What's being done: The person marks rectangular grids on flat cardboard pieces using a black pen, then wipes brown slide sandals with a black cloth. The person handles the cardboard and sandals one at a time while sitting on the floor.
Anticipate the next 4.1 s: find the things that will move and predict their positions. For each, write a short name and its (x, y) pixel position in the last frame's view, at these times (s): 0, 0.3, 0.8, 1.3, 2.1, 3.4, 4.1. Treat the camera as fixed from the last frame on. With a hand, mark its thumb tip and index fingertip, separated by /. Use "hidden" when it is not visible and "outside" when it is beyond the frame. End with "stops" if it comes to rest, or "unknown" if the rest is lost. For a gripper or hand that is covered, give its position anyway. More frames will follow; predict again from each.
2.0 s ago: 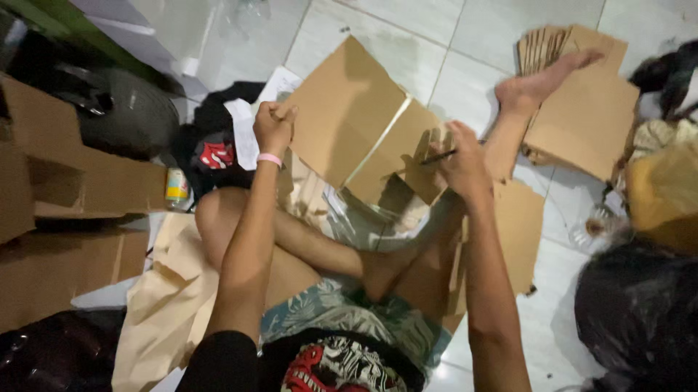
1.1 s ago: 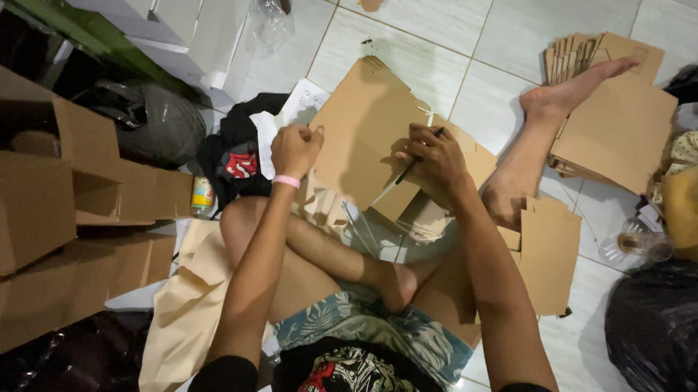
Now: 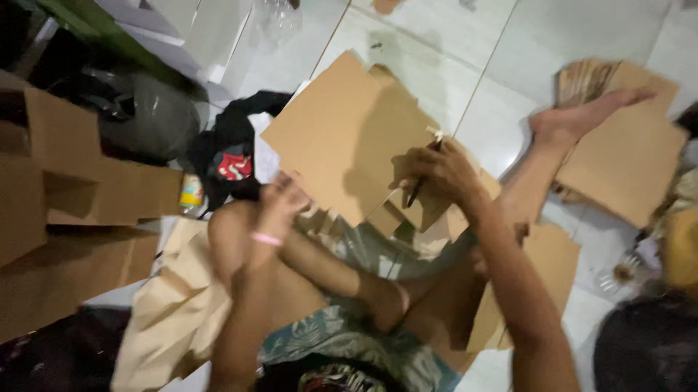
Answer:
black pen: (422, 176) (408, 198) (449, 208) (500, 271) (563, 348) outside outside
flat cardboard box blank with grid: (344, 139) (351, 123) (282, 65) (566, 310) (560, 314) outside (529, 318)
flat cardboard box blank with grid: (534, 278) (534, 278) (534, 278) hidden hidden (547, 300) (448, 313)
left hand: (300, 173)/(299, 163) (320, 154)/(315, 158) (195, 62)/(196, 48) (523, 297)/(540, 253) (496, 322)/(507, 293) (476, 335)/(480, 329) (430, 290)/(432, 257)
right hand: (420, 175)/(408, 165) (407, 208)/(398, 201) (431, 187)/(439, 167) (597, 321)/(587, 324) (574, 324)/(560, 330) outside (562, 381)/(560, 388)

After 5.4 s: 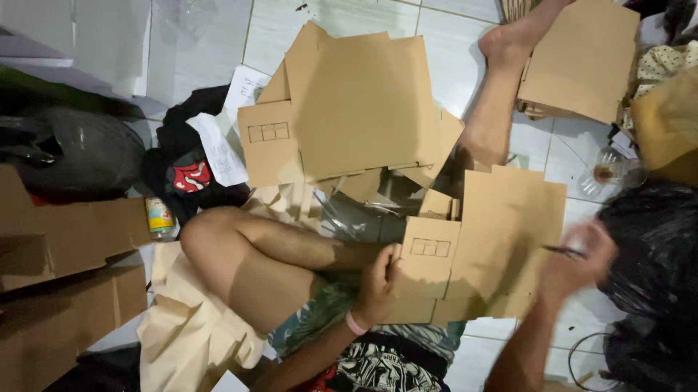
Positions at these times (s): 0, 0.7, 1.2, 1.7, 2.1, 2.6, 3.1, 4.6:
black pen: (565, 252) (490, 143) (491, 135) (492, 128) (482, 170) (415, 132) (404, 154) (396, 160)
flat cardboard box blank with grid: (496, 245) (429, 94) (507, 107) (415, 88) (389, 107) (420, 119) stops
left hand: (401, 260)/(400, 247) (298, 143)/(277, 119) (292, 149)/(272, 134) (304, 143)/(271, 127) (317, 186)/(293, 172) (298, 122)/(275, 103) (324, 120)/(311, 91) (315, 136)/(314, 103)
right hand: (577, 231)/(586, 229) (482, 123)/(498, 123) (586, 122)/(583, 114) (483, 111)/(491, 117) (477, 147)/(456, 142) (375, 131)/(379, 127) (361, 140)/(371, 149) (357, 149)/(365, 156)

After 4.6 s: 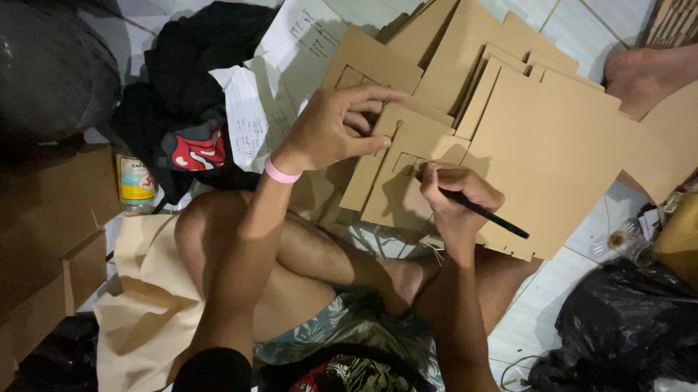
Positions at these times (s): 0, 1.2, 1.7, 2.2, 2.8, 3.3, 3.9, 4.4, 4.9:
black pen: (474, 206) (480, 205) (481, 205) (493, 203) (501, 208) (498, 208) (501, 205) (431, 244) (472, 203)
flat cardboard box blank with grid: (518, 163) (518, 163) (518, 163) (518, 163) (518, 163) (518, 163) (518, 163) (551, 180) (568, 181)
flat cardboard box blank with grid: hidden hidden hidden hidden hidden hidden hidden (473, 137) (490, 143)
left hand: (387, 141)/(402, 94) (387, 143)/(400, 87) (387, 142)/(399, 84) (386, 144)/(397, 84) (387, 142)/(398, 83) (387, 142)/(398, 84) (380, 140)/(400, 91) (403, 151)/(405, 98) (404, 159)/(412, 103)
right hand: (427, 168)/(435, 180) (433, 167)/(444, 185) (434, 167)/(442, 186) (441, 168)/(449, 186) (450, 168)/(457, 186) (449, 169)/(457, 188) (454, 170)/(464, 192) (381, 219)/(389, 228) (427, 160)/(432, 173)

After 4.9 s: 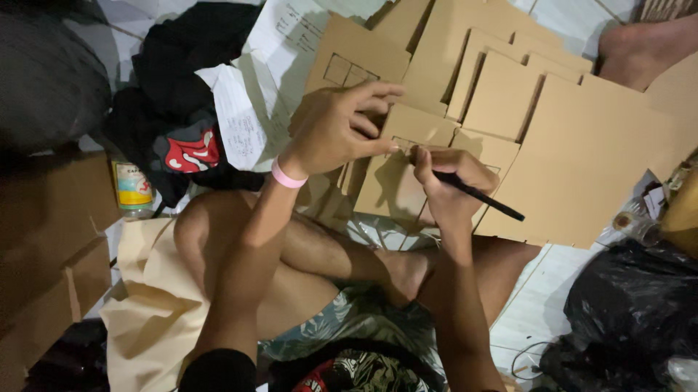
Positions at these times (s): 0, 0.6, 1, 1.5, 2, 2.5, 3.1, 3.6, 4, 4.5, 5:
black pen: (469, 189) (471, 185) (478, 183) (474, 182) (475, 184) (476, 180) (481, 180) (490, 184) (487, 188) (494, 184) (527, 209)
flat cardboard box blank with grid: (567, 163) (567, 163) (567, 163) (567, 163) (567, 163) (567, 163) (567, 163) (567, 163) (567, 163) (567, 163) (584, 171)
flat cardboard box blank with grid: (485, 128) (485, 128) (485, 128) (485, 128) (485, 128) (485, 128) (485, 128) (485, 128) (485, 128) (485, 128) (512, 143)
left hand: (397, 148)/(402, 91) (397, 148)/(403, 87) (394, 147)/(401, 85) (394, 147)/(400, 81) (392, 147)/(398, 80) (393, 146)/(398, 77) (392, 146)/(398, 77) (393, 143)/(399, 77) (392, 144)/(400, 78) (393, 144)/(400, 77) (428, 159)/(433, 105)
right hand: (421, 148)/(427, 161) (421, 147)/(430, 165) (426, 146)/(434, 167) (427, 147)/(435, 166) (427, 148)/(435, 165) (427, 147)/(436, 168) (433, 146)/(440, 165) (440, 148)/(448, 169) (439, 150)/(447, 167) (442, 151)/(448, 168) (485, 168)/(490, 189)

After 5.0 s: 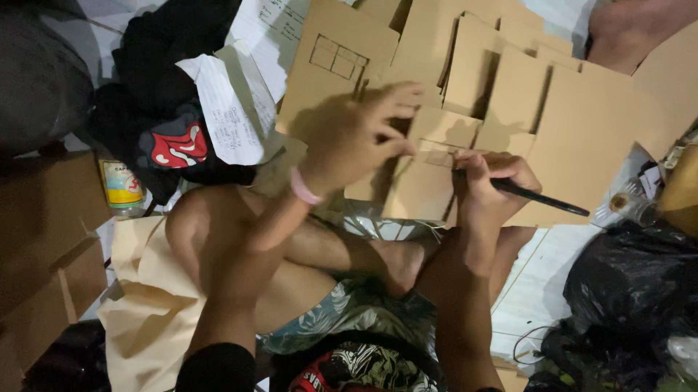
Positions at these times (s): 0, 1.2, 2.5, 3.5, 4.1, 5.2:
black pen: (521, 192) (471, 154) (461, 157) (466, 154) (470, 151) (472, 151)
flat cardboard box blank with grid: (469, 82) (461, 93) stops
left hand: (420, 146)/(423, 89) (395, 122)/(377, 91) (385, 121)/(392, 100) stops
right hand: (478, 153)/(484, 174) (421, 121)/(428, 140) (407, 125)/(415, 138) (414, 125)/(421, 141) stops

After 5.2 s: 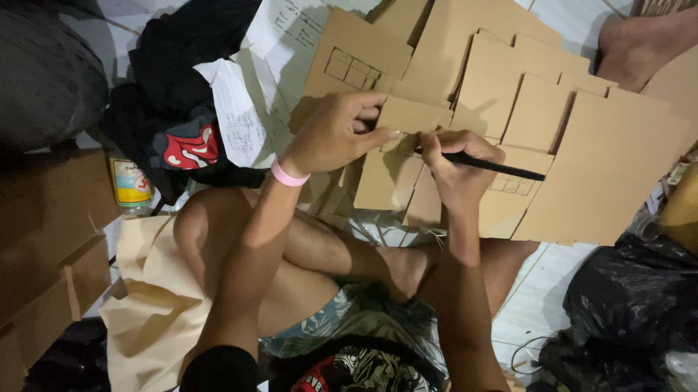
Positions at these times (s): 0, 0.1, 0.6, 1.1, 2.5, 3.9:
black pen: (481, 163) (477, 165) (485, 172) (490, 170) (498, 174) (472, 165)
left hand: (396, 132)/(403, 107) (396, 132)/(401, 110) (396, 132)/(405, 105) (394, 131)/(402, 104) (416, 161)/(392, 105) (401, 175)/(384, 115)
right hand: (426, 134)/(434, 150) (425, 134)/(433, 148) (432, 141)/(442, 157) (436, 139)/(446, 159) (447, 138)/(454, 157) (422, 134)/(428, 150)

